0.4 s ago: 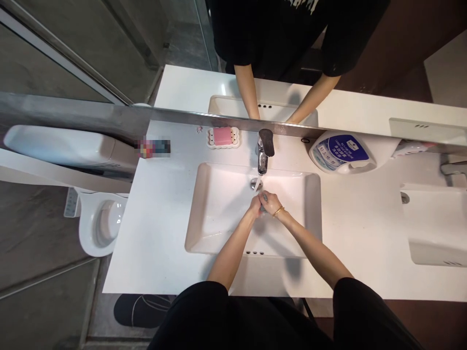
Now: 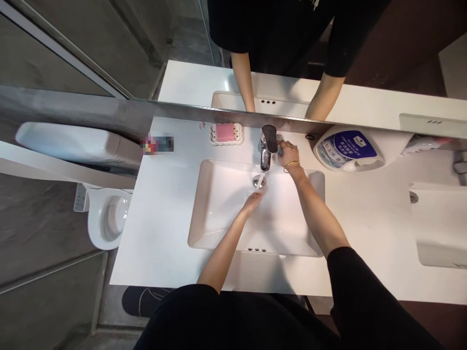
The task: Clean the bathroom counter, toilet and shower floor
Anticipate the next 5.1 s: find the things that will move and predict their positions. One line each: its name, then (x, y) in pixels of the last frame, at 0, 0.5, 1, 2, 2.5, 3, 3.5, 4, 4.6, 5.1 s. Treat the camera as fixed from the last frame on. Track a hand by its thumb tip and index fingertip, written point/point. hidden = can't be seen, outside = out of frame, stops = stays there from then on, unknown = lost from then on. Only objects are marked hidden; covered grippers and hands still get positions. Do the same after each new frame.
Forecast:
blue-gray cleaning cloth: (281, 150) (295, 183) (246, 220) (225, 206) (230, 186) (259, 198) (293, 212) (297, 194) (240, 188) (231, 178)
left hand: (262, 194)/(262, 195) (264, 180)/(265, 180) (203, 202)/(208, 199) (172, 211)/(176, 209) (183, 213)/(188, 212) (199, 211)/(202, 212) (214, 211)/(218, 212) (218, 209)/(222, 211) (218, 207)/(222, 208) (218, 205)/(222, 206)
right hand: (281, 154)/(279, 143) (301, 188)/(298, 179) (240, 225)/(239, 220) (222, 215)/(220, 207) (230, 190)/(228, 183) unknown

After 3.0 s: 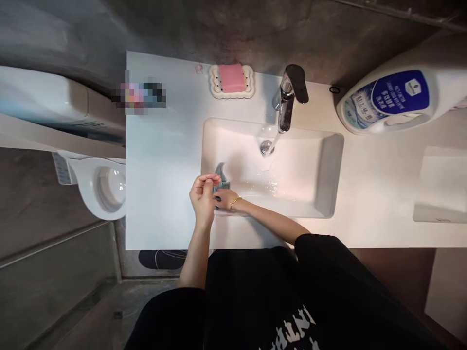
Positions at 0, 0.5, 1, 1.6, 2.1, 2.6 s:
blue-gray cleaning cloth: (268, 165) (303, 178) (307, 161) (248, 155) (236, 144) (308, 154)
left hand: (212, 177)/(214, 178) (228, 176)/(232, 178) (232, 175)/(235, 177) (229, 173)/(233, 175) (228, 171)/(233, 172) (259, 159)/(262, 152)

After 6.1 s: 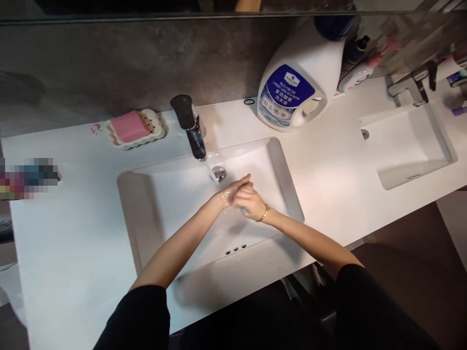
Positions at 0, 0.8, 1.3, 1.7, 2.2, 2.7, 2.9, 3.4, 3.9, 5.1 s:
blue-gray cleaning cloth: (243, 206) (309, 125) (299, 147) (283, 162) (279, 145) (366, 174) (351, 159) (359, 195) (296, 175) (210, 175)
left hand: (249, 175)/(247, 186) (304, 101)/(270, 63) unknown
right hand: (235, 202)/(236, 203) (302, 130)/(298, 122) (306, 150)/(295, 145) (282, 162)/(271, 157) (279, 156)/(272, 157) (381, 165)/(377, 161) (365, 150)/(361, 145) (361, 193)/(361, 181) (301, 178)/(300, 162) (210, 166)/(205, 168)

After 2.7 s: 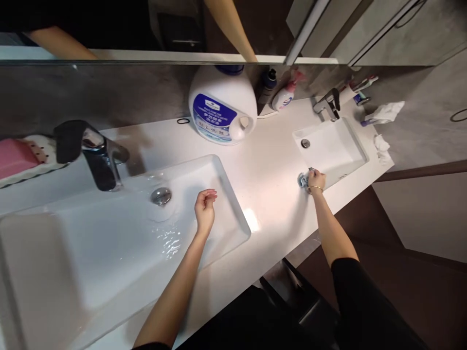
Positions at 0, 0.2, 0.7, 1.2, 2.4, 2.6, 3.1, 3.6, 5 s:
blue-gray cleaning cloth: (304, 180) (292, 167) (296, 202) (241, 190) (141, 204) (151, 205) (161, 216) (148, 205) (157, 204)
left hand: (211, 197)/(213, 193) (217, 196)/(216, 191) (218, 193)/(216, 189) (204, 206)/(204, 201) (121, 209)/(126, 203) (133, 197)/(139, 196) (139, 203)/(141, 200) (131, 195)/(142, 195) (135, 191)/(150, 191)
right hand: (313, 171)/(311, 168) (300, 159)/(298, 155) (297, 200)/(297, 188) (245, 193)/(243, 177) (139, 194)/(134, 196) (149, 195)/(151, 194) (170, 213)/(171, 204) (138, 196)/(143, 197) (159, 185)/(164, 197)

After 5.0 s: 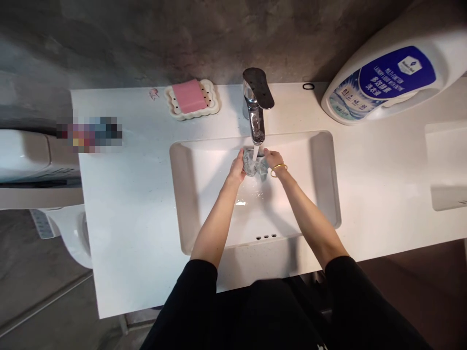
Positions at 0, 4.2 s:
right hand: (262, 147)/(262, 159) (254, 145)/(249, 151)

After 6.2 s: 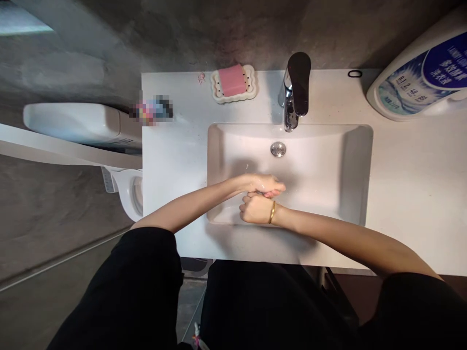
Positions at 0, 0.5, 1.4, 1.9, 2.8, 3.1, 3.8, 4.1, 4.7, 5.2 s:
blue-gray cleaning cloth: (261, 194) (249, 205) (232, 221) (265, 225) (239, 154) (260, 209) (236, 239) (364, 229) (414, 236) (366, 246)
left hand: (286, 194)/(272, 192) (282, 184)/(271, 187) (225, 236)/(226, 218) (256, 241)/(257, 224) (233, 157)/(234, 141) (234, 204)/(244, 186) (187, 232)/(182, 215) (246, 230)/(247, 213) (341, 237)/(340, 220) (376, 242)/(381, 227)

